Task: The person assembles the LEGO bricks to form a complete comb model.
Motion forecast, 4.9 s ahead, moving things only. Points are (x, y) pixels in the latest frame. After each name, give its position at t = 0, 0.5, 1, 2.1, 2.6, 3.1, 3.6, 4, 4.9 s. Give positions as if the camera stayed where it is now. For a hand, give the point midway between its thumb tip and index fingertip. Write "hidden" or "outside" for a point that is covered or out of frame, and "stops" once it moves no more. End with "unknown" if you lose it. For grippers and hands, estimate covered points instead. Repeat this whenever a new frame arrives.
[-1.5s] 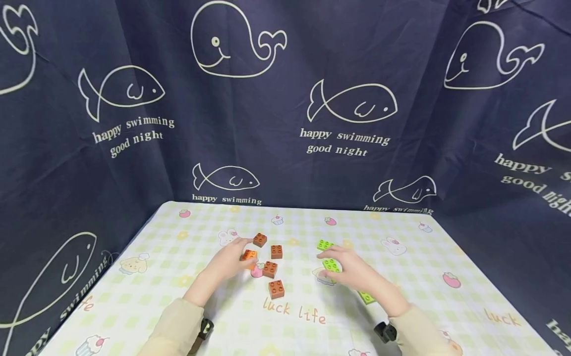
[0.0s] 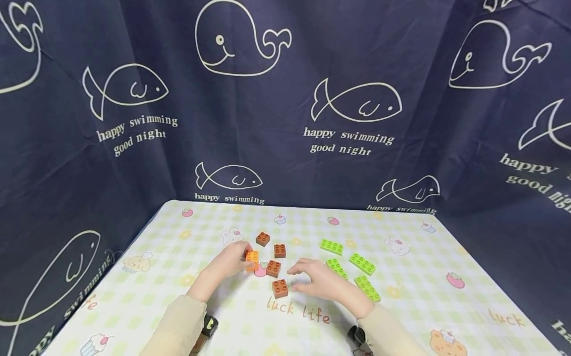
orange square brick: (252, 258) (252, 259) (253, 259) (253, 257) (258, 253) (267, 255) (276, 257) (286, 261) (299, 270)
brown square brick: (280, 288) (280, 288) (281, 288) (285, 284) (301, 274) (313, 268) (326, 265) (333, 264) (337, 263)
left hand: (259, 261) (257, 265) (258, 265) (259, 261) (263, 257) (272, 257) (282, 259) (292, 264) (304, 273)
right hand: (295, 282) (287, 285) (285, 290) (288, 286) (305, 276) (319, 270) (330, 267) (337, 265) (341, 265)

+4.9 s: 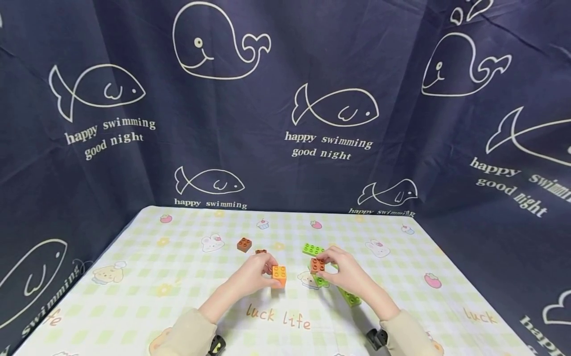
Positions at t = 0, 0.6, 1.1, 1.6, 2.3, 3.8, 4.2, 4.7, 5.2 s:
orange square brick: (279, 274) (281, 280) (283, 284) (281, 285) (281, 285) (284, 292) stops
brown square brick: (318, 266) (313, 266) (307, 266) (299, 266) (291, 270) (284, 278) stops
left hand: (285, 277) (287, 284) (287, 287) stops
right hand: (322, 268) (319, 268) (312, 268) (305, 269) (296, 272) (288, 280) stops

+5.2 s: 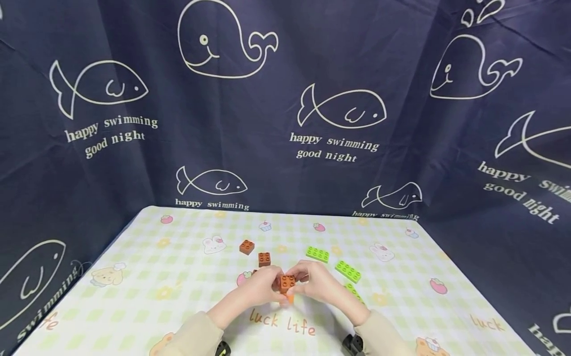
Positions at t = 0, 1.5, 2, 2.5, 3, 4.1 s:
right hand: (290, 286) (304, 283) (315, 278) (325, 279) (334, 281) (352, 289)

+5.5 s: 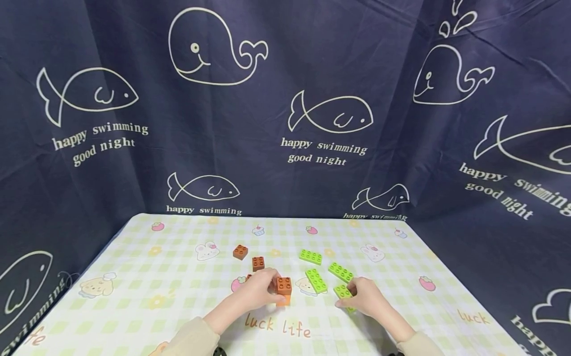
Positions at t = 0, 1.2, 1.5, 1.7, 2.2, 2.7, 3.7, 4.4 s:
long lime green brick: (344, 295) (342, 289) (341, 283) (341, 282) (339, 280) (335, 274) (322, 268) (311, 268)
right hand: (348, 299) (346, 292) (348, 287) (347, 285) (345, 283) (339, 276) (326, 269) (314, 270)

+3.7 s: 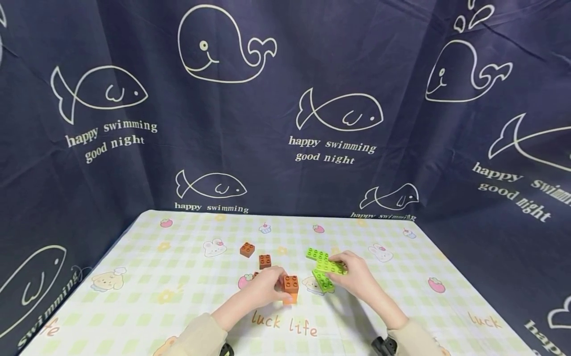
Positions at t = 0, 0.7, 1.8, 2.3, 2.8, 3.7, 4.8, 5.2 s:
long lime green brick: (330, 268) (319, 268) (306, 275) (302, 277) stops
right hand: (333, 268) (321, 270) (307, 277) (303, 278) (301, 281) stops

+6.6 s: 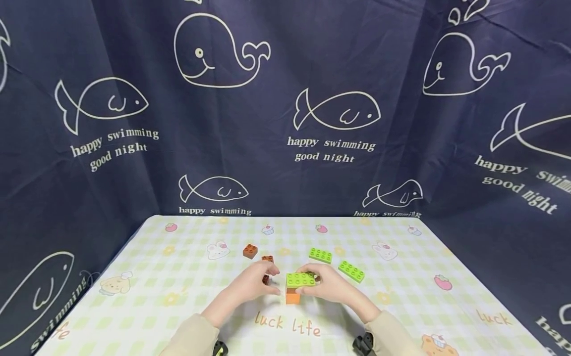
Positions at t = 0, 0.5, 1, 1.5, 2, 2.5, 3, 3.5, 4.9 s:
brown square brick: (265, 280) (265, 280) (261, 280) (262, 280) (261, 279) (261, 276) (261, 274) (266, 273) (278, 266)
left hand: (285, 285) (275, 280) (270, 282) (268, 284) (268, 282) (268, 278) (268, 277) (273, 276) (284, 268)

